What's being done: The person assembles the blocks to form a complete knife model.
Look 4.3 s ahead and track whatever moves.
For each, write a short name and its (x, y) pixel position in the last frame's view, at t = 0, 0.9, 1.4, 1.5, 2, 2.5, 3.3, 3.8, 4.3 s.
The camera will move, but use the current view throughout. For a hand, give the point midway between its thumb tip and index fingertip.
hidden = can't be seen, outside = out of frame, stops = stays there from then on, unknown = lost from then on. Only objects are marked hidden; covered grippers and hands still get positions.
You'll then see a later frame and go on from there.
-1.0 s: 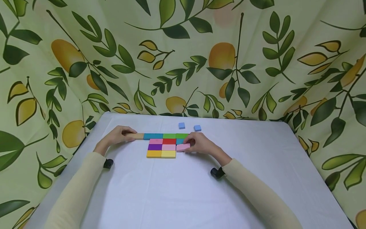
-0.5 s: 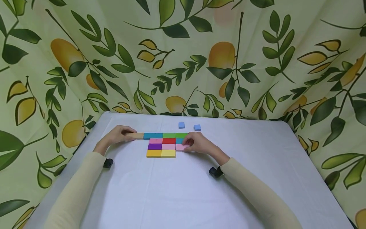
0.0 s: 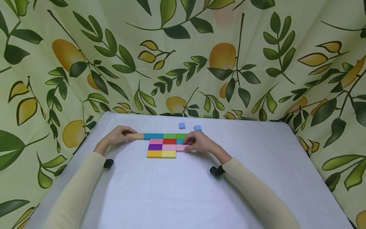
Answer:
small light blue square block: (198, 128) (198, 128) (198, 128) (199, 128) (196, 133) (193, 139) stops
right hand: (186, 147) (199, 127) (199, 129) (199, 129) (197, 135) (194, 141) (193, 142) (186, 130) (184, 126)

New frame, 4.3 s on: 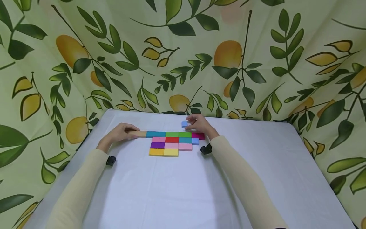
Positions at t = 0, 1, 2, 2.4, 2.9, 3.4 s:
small light blue square block: (185, 124) (189, 128) (183, 151) (181, 153) stops
right hand: (187, 124) (190, 129) (183, 154) stops

